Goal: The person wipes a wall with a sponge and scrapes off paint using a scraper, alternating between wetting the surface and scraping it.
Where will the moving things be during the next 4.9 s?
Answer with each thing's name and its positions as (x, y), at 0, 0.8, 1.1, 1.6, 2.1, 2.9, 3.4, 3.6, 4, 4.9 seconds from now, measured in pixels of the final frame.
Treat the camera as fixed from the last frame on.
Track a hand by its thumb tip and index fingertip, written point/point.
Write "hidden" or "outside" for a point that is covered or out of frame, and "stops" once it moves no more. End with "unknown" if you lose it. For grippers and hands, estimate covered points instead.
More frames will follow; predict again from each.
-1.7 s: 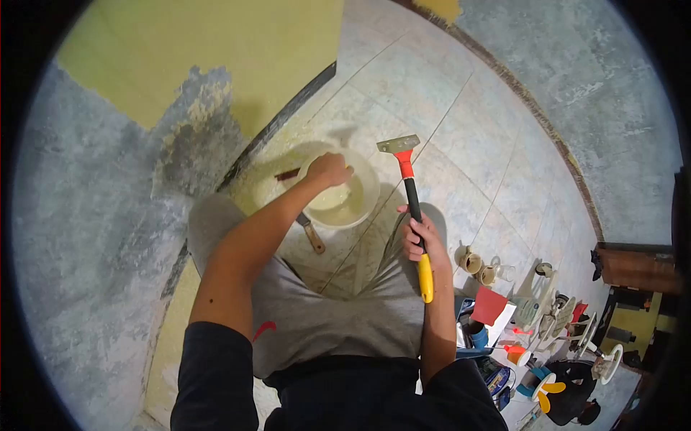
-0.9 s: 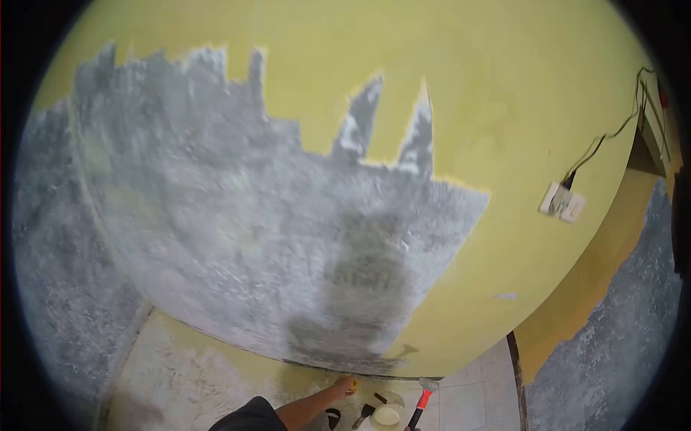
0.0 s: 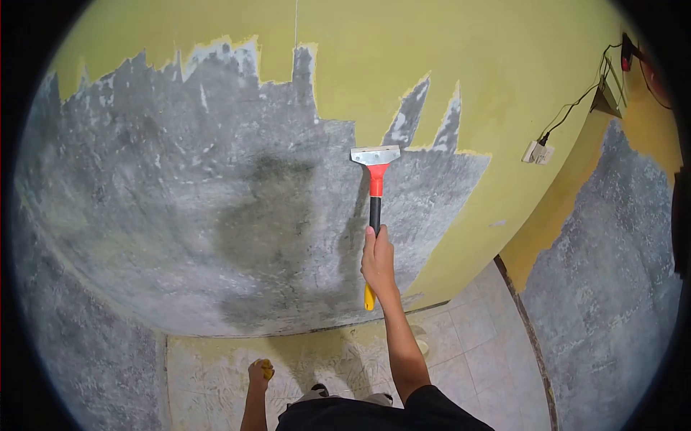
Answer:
long scraper with red, black and yellow handle: (375, 220) (382, 238) (425, 358) (427, 346) (429, 332) (420, 253) (412, 277) (416, 303) (428, 288) (473, 282)
yellow sponge cloth: (267, 371) (279, 374) (275, 395) (318, 359) (325, 307) (334, 237) (312, 266) (279, 244) (340, 114) (362, 116)
left hand: (263, 358)/(264, 356) (278, 363)/(281, 363) (273, 384)/(277, 385) (324, 359)/(318, 357) (331, 306)/(328, 303) (325, 233)/(326, 223) (302, 262)/(304, 255) (273, 244)/(273, 234) (343, 140)/(343, 111) (364, 140)/(376, 113)
right hand: (370, 233)/(371, 243) (379, 247)/(379, 260) (418, 358)/(420, 368) (427, 404)/(428, 407) (430, 339)/(429, 343) (417, 273)/(414, 266) (409, 300)/(406, 289) (411, 318)/(409, 310) (426, 307)/(421, 299) (469, 294)/(464, 289)

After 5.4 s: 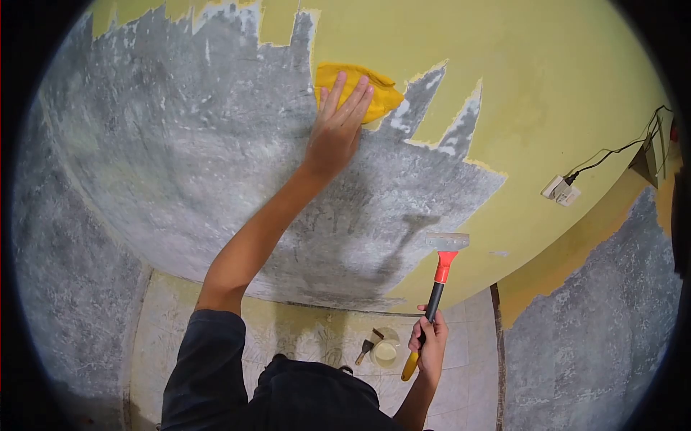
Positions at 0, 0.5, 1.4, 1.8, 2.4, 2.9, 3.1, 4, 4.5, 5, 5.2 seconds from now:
long scraper with red, black and yellow handle: (433, 304) (436, 308) (438, 313) (447, 304) (420, 266) (405, 220) (406, 217) (409, 217) (407, 224) stops
yellow sponge cloth: (357, 92) (373, 92) (424, 110) (452, 100) (343, 240) (238, 336) (239, 340) (260, 334) (409, 215) (427, 217) (427, 220)
left hand: (356, 117)/(371, 90) (377, 129)/(395, 106) (413, 140)/(436, 124) (432, 113)/(458, 100) (341, 250)/(345, 241) (232, 326)/(238, 321) (232, 332)/(237, 327) (256, 324)/(263, 321) (397, 188)/(412, 198) (419, 176)/(426, 197) (420, 177)/(426, 197)
right hand: (424, 317)/(421, 309) (427, 320)/(425, 312) (433, 321)/(429, 315) (441, 314)/(437, 309) (421, 278)/(410, 291) (402, 224)/(394, 238) (402, 223)/(393, 237) (408, 223)/(396, 238) (407, 230)/(396, 243) (404, 243)/(393, 258) (404, 243)/(392, 259)

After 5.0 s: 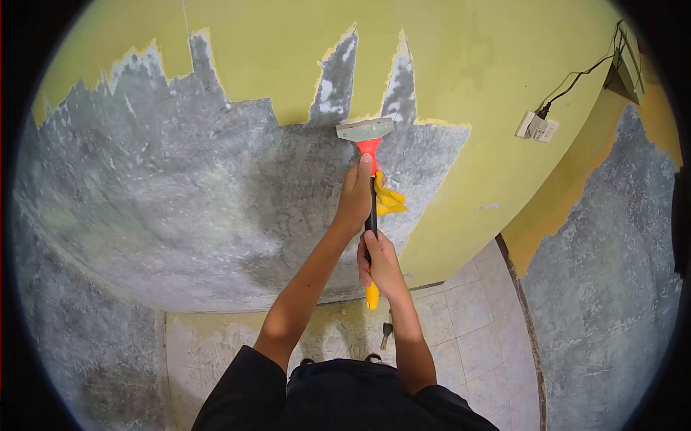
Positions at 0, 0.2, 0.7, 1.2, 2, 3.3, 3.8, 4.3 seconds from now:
yellow sponge cloth: (387, 196) (386, 199) (369, 220) (343, 245) hidden hidden hidden hidden
left hand: (364, 155)/(380, 174) (366, 156)/(380, 174) (355, 193)/(366, 205) (346, 217)/(350, 230) (371, 172)/(379, 190) stops

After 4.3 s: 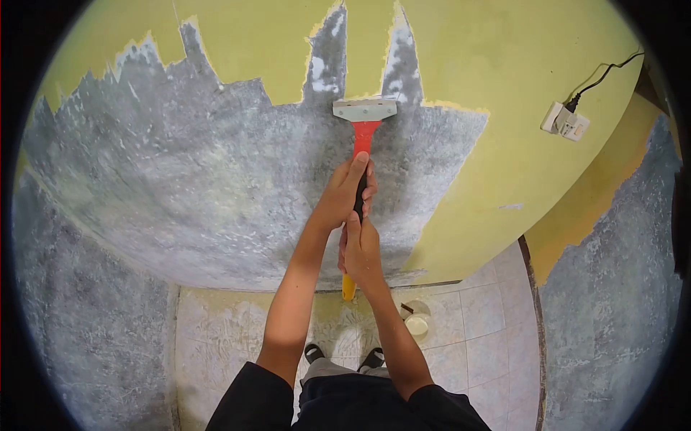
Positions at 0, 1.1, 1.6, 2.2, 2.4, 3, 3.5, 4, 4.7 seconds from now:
long scraper with red, black and yellow handle: (358, 194) (368, 191) (419, 177) (415, 173) (411, 175) (388, 183) (370, 186) (365, 188) (362, 187)
left hand: (362, 152)/(370, 175) (366, 145)/(377, 172) (398, 142)/(419, 163) (398, 141)/(417, 161) (394, 142)/(412, 163) (383, 149)/(395, 172) (369, 149)/(379, 173) (366, 151)/(373, 175) (364, 149)/(370, 176)
right hand: (356, 212)/(347, 230) (368, 211)/(358, 225) (422, 206)/(424, 197) (420, 198)/(420, 189) (413, 200)/(412, 191) (387, 207)/(392, 185) (369, 204)/(359, 218) (362, 206)/(354, 217) (358, 207)/(351, 212)

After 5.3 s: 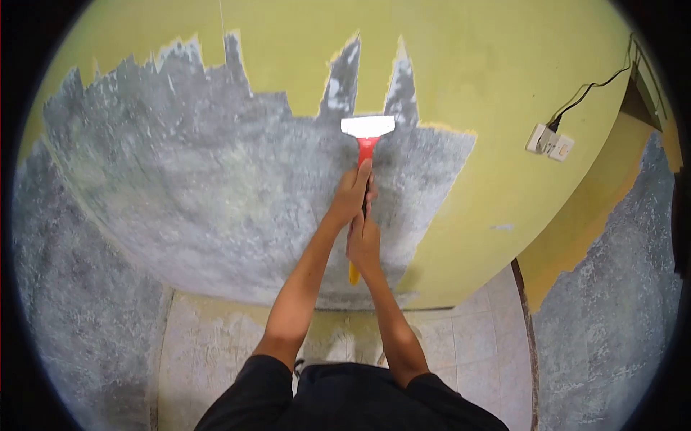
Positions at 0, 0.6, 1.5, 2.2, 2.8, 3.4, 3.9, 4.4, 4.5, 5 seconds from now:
right hand: (360, 209)/(349, 223) (360, 213)/(357, 207) (362, 211)/(352, 217) (365, 210)/(356, 221) (367, 215)/(356, 220) (357, 215)/(346, 233) (360, 212)/(346, 231) (360, 207)/(348, 227) stops

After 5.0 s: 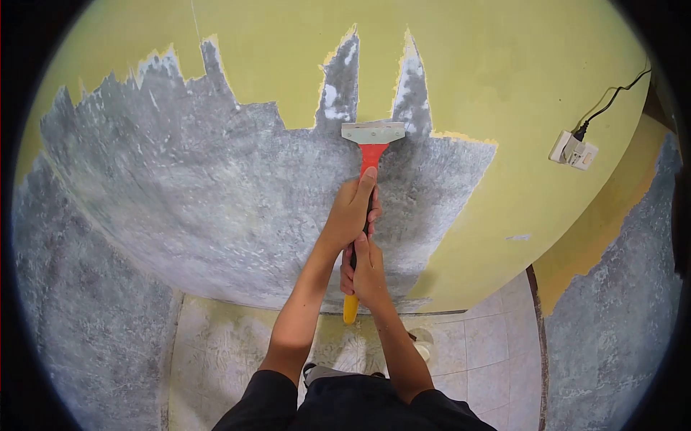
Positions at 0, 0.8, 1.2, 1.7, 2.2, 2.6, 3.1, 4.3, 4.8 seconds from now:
long scraper with red, black and yellow handle: (365, 215) (383, 211) (379, 210) (371, 202) (375, 194) (381, 194) (367, 194) (382, 182) (380, 176)
left hand: (371, 168)/(375, 200) (378, 165)/(386, 195) (377, 162)/(384, 196) (376, 157)/(381, 192) (376, 152)/(381, 186) (378, 145)/(385, 186) (375, 138)/(379, 178) (381, 128)/(386, 177) (376, 128)/(383, 173)
right hand: (364, 232)/(350, 253) (382, 227)/(374, 253) (378, 223)/(367, 248) (374, 217)/(367, 243) (376, 211)/(366, 240) (381, 207)/(373, 237) (370, 204)/(360, 234) (378, 199)/(374, 232) (378, 196)/(370, 228)

